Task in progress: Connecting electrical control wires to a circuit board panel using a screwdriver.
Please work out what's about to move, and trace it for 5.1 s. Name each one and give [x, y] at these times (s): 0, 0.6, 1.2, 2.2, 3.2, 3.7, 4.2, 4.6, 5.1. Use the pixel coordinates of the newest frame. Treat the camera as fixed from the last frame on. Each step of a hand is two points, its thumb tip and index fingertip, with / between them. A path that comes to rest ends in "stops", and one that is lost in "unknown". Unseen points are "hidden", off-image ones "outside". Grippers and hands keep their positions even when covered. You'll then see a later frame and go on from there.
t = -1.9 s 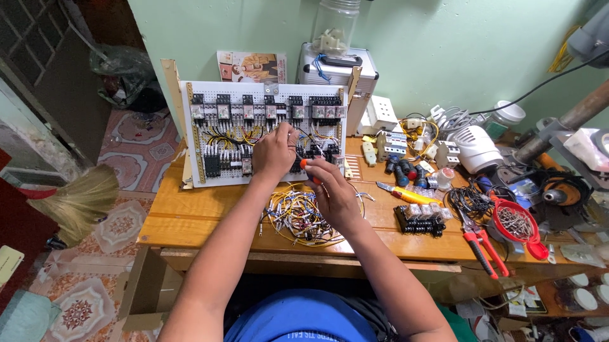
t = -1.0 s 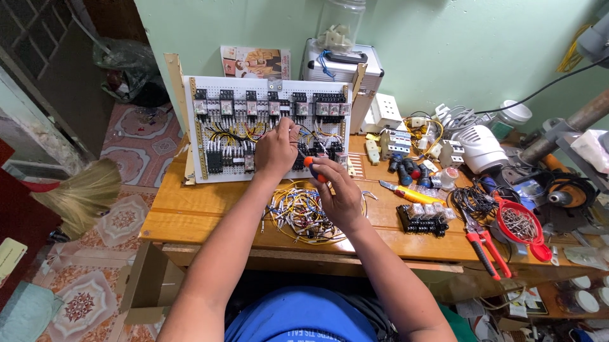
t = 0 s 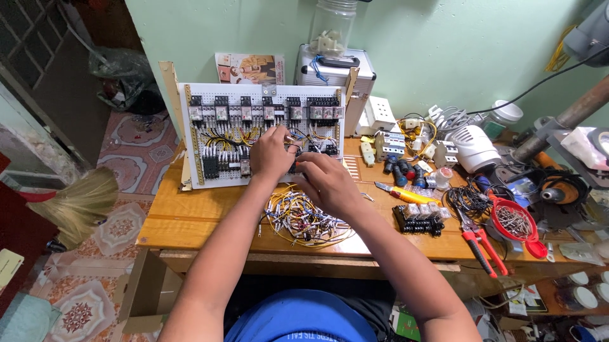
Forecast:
left hand: [299, 144]/[288, 139] [295, 146]/[288, 140] [292, 143]/[288, 136] [279, 146]/[279, 131] [278, 134]/[274, 129] stops
right hand: [297, 177]/[298, 169] [303, 170]/[304, 168] [304, 177]/[300, 173] [320, 177]/[303, 167] [305, 183]/[314, 166] [304, 182]/[315, 166] [303, 183]/[309, 165] [308, 182]/[309, 168] [309, 179]/[305, 168]

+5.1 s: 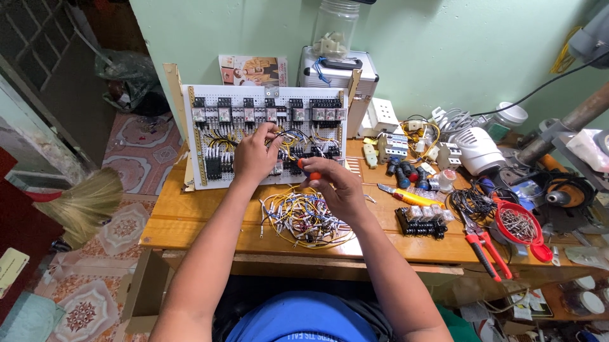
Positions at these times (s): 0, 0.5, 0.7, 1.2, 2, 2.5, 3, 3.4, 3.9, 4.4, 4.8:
screwdriver with orange and blue handle: [302, 163] [299, 162] [300, 163] [300, 164] [338, 203] [341, 200] [342, 199] [342, 201] [342, 204] stops
left hand: [280, 138]/[277, 131] [278, 136]/[276, 130] [280, 137]/[276, 130] [280, 137]/[277, 129] [284, 145]/[283, 136] [286, 136]/[297, 134] [287, 141]/[288, 135] [297, 142]/[298, 135] [302, 143]/[297, 140] [302, 147]/[301, 143] [298, 150]/[299, 141]
right hand: [310, 180]/[307, 169] [308, 180]/[302, 166] [306, 181]/[303, 168] [302, 181]/[302, 168] [374, 195]/[365, 187] [379, 198]/[371, 190] [384, 202]/[375, 195] [385, 201]/[376, 194] [384, 206]/[374, 200] stops

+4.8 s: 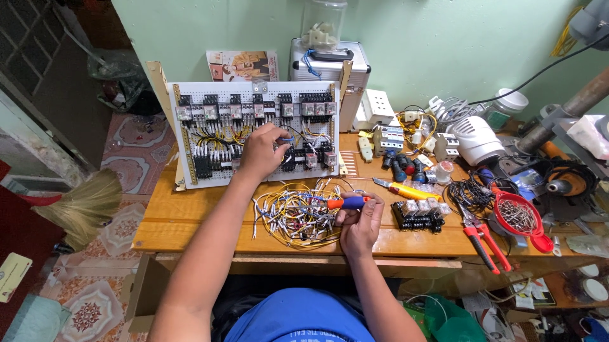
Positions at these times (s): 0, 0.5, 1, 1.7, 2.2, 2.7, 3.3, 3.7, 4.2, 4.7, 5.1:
screwdriver with orange and blue handle: [334, 203] [338, 192] [321, 160] [307, 159] [303, 158] [298, 161] [296, 162] [294, 163] [294, 162] [300, 162] [300, 159]
right hand: [376, 202]/[367, 196] [378, 204]/[369, 198] [329, 168]/[335, 170] [310, 166]/[313, 170] [301, 169]/[302, 171] [295, 162]/[289, 155] [292, 164]/[292, 159] [295, 159]/[290, 156] [294, 166]/[295, 162] [300, 168]/[299, 164] [300, 168]/[299, 165]

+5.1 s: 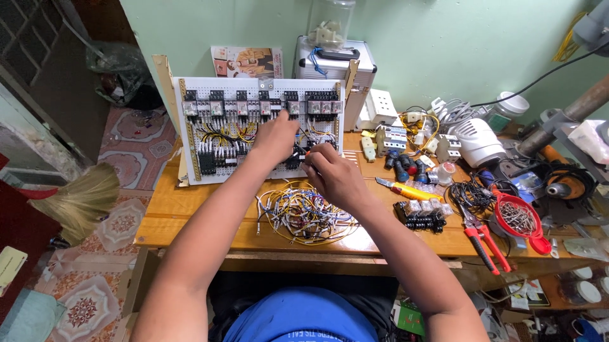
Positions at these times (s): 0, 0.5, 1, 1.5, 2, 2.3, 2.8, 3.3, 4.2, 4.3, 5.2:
short black control wire with labeled ends: [301, 130] [298, 126] [299, 127] [303, 124] [304, 123] [304, 123] [304, 124] [305, 127] [288, 136] stops
left hand: [287, 139]/[292, 136] [284, 141]/[289, 137] [290, 131]/[285, 134] [295, 123]/[295, 125] [293, 121]/[293, 121] [293, 122]/[294, 123] [295, 122]/[296, 122] [300, 127]/[302, 125] [271, 168]/[265, 165] [277, 188]/[272, 186] [285, 210]/[283, 202]
right hand: [307, 167]/[307, 163] [307, 167]/[309, 166] [304, 169]/[303, 164] [300, 173]/[298, 166] [310, 179]/[307, 179] [315, 170]/[309, 161] [305, 168]/[308, 161] [311, 169]/[304, 161] [312, 165]/[307, 155] [309, 161]/[315, 148] [310, 161]/[312, 151]

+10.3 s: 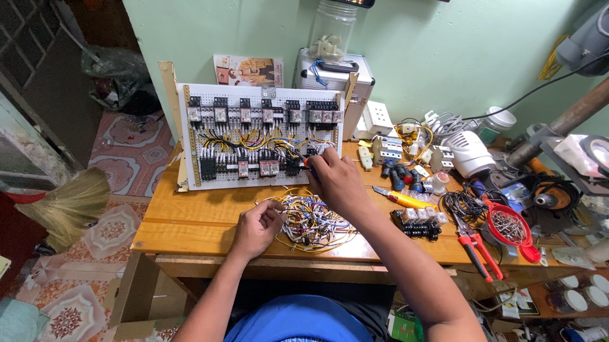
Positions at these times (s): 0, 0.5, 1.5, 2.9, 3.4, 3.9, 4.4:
left hand: [284, 217]/[284, 211] [284, 218]/[284, 211] [283, 198]/[282, 194] [300, 145]/[298, 143] [293, 149]/[293, 139] [297, 140]/[297, 137] [293, 134]/[293, 134]

